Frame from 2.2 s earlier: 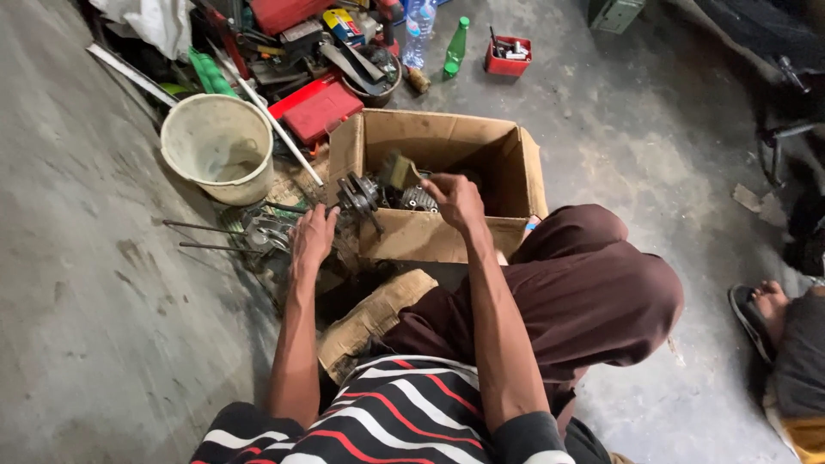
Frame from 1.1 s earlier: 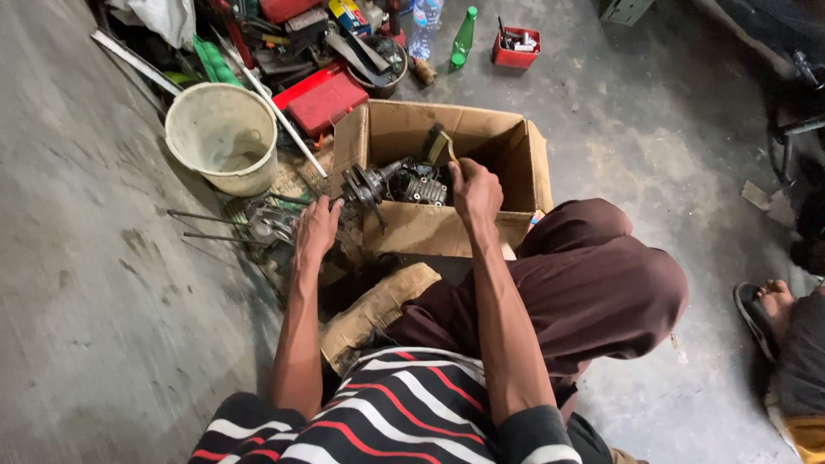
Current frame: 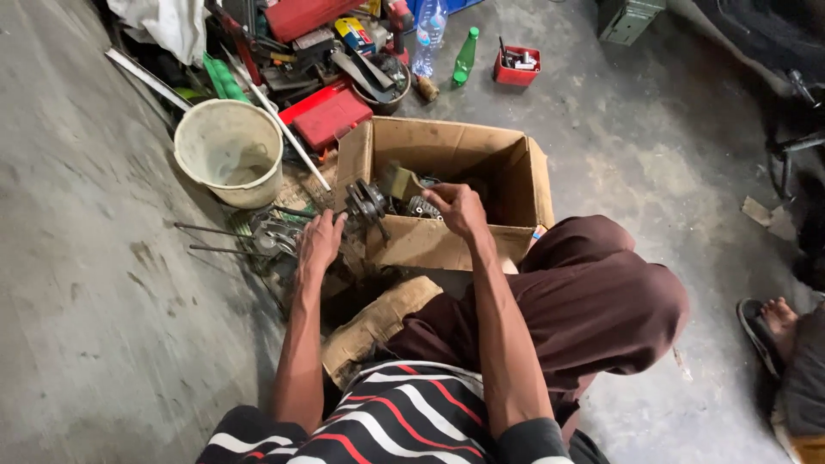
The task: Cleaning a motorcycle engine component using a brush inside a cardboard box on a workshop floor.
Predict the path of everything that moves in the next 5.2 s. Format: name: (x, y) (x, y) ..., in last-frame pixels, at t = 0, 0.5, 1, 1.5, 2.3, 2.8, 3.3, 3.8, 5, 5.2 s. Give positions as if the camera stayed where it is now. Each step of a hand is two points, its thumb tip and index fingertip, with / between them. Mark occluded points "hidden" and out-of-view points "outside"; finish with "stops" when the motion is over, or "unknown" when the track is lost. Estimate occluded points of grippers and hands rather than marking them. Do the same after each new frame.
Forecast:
wooden-handled brush: (410, 183) (415, 181) (425, 178) (450, 170) (414, 185) (427, 172) (445, 156) (442, 162) (437, 170) (428, 169)
right hand: (421, 192)/(424, 187) (426, 190)/(429, 186) (434, 191)/(437, 187) (451, 189)/(454, 185) (422, 197)/(428, 193) (436, 184)/(441, 182) (450, 177)/(453, 174) (448, 178)/(452, 176) (441, 187)/(444, 184) (437, 183)/(439, 179)

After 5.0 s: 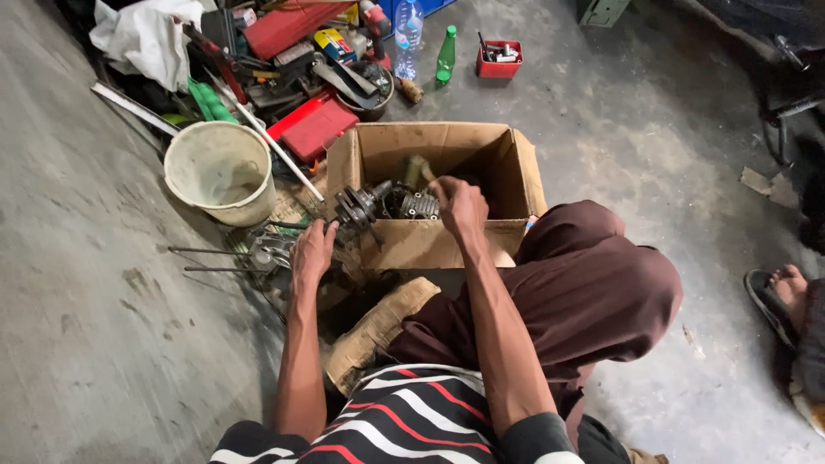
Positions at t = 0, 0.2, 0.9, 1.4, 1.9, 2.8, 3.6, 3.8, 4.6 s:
wooden-handled brush: (421, 171) (411, 171) (430, 170) (438, 166) (431, 169) (425, 162) (435, 166) (412, 177) (421, 159)
right hand: (426, 187)/(429, 184) (421, 184)/(424, 180) (433, 186)/(436, 187) (445, 183)/(446, 183) (436, 185)/(440, 183) (431, 179)/(435, 177) (440, 183)/(444, 183) (422, 189)/(426, 187) (427, 178)/(431, 175)

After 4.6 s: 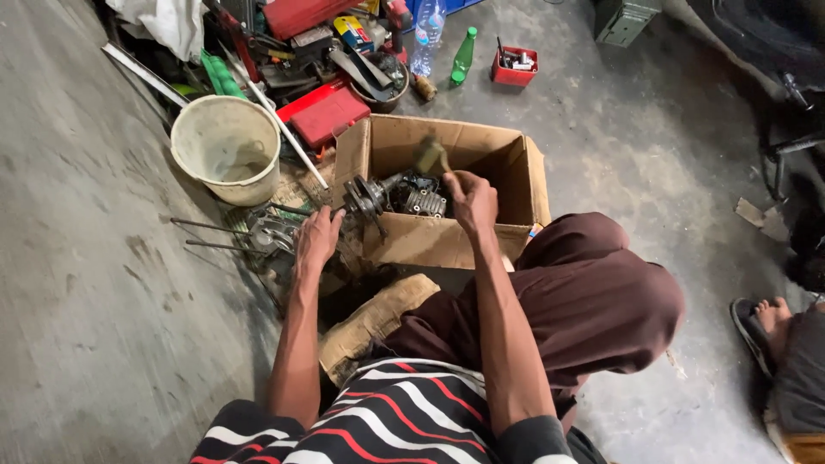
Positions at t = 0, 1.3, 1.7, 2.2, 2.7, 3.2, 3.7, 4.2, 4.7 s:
wooden-handled brush: (437, 156) (437, 155) (429, 161) (419, 173) (410, 181) (422, 172) (447, 159) (436, 160) (415, 170)
right hand: (441, 175)/(444, 173) (447, 173)/(449, 171) (435, 180)/(439, 176) (429, 186)/(430, 183) (422, 193)/(425, 191) (433, 185)/(436, 182) (453, 179)/(455, 176) (439, 178)/(443, 175) (427, 183)/(430, 180)

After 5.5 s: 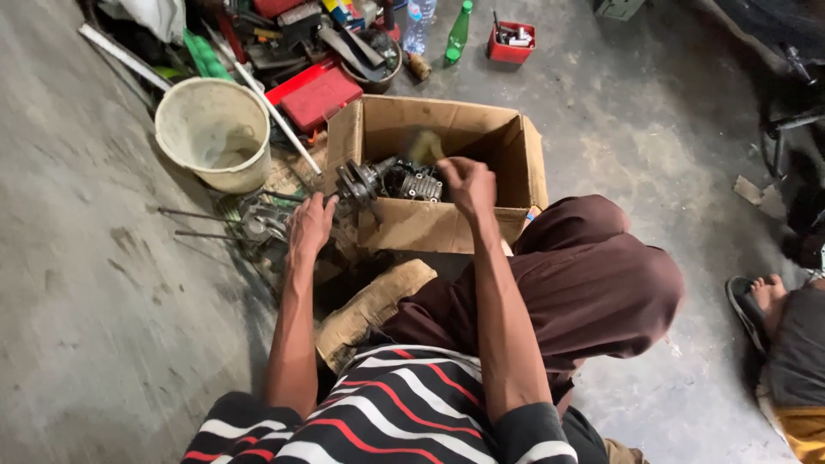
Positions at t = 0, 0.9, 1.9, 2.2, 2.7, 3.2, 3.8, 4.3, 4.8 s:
wooden-handled brush: (432, 147) (429, 143) (402, 164) (435, 136) (434, 141) (414, 160) (428, 142) (458, 141) (438, 141)
right hand: (438, 162)/(441, 159) (436, 157)/(440, 154) (411, 174)/(414, 170) (444, 157)/(446, 154) (436, 158)/(443, 157) (428, 171)/(431, 171) (434, 162)/(438, 160) (459, 163)/(464, 166) (438, 165)/(441, 167)

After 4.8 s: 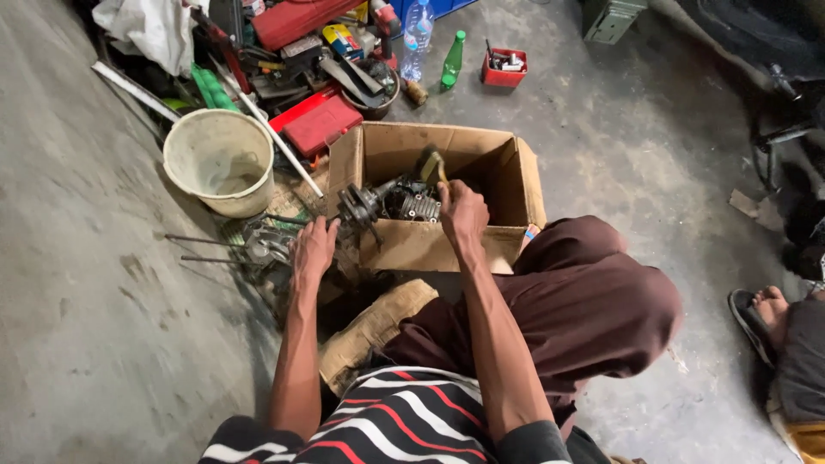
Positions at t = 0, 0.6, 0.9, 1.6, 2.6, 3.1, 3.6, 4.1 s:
wooden-handled brush: (436, 165) (442, 168) (400, 191) (451, 150) (404, 177) (409, 176) (408, 181) (396, 184)
right hand: (436, 187)/(439, 189) (448, 186)/(451, 188) (415, 203)/(422, 205) (464, 166)/(478, 170) (420, 197)/(440, 203) (423, 196)/(444, 202) (423, 196)/(443, 202) (414, 198)/(434, 203)

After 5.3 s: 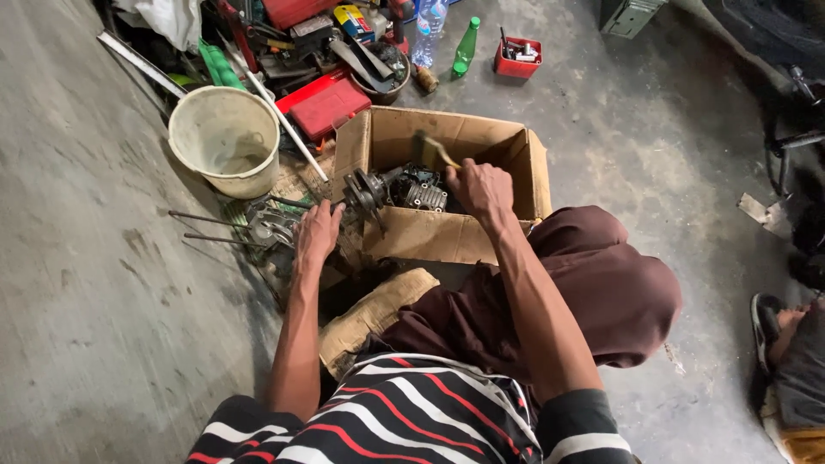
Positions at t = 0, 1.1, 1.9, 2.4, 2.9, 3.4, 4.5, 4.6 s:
wooden-handled brush: (436, 150) (456, 156) (429, 156) (455, 150) (420, 160) (398, 174) (408, 166) (409, 177)
right hand: (446, 171)/(468, 181) (462, 173)/(477, 186) (433, 172)/(454, 182) (462, 169)/(479, 182) (431, 173)/(449, 185) (416, 184)/(438, 189) (433, 201)/(435, 185) (438, 210)/(440, 203)

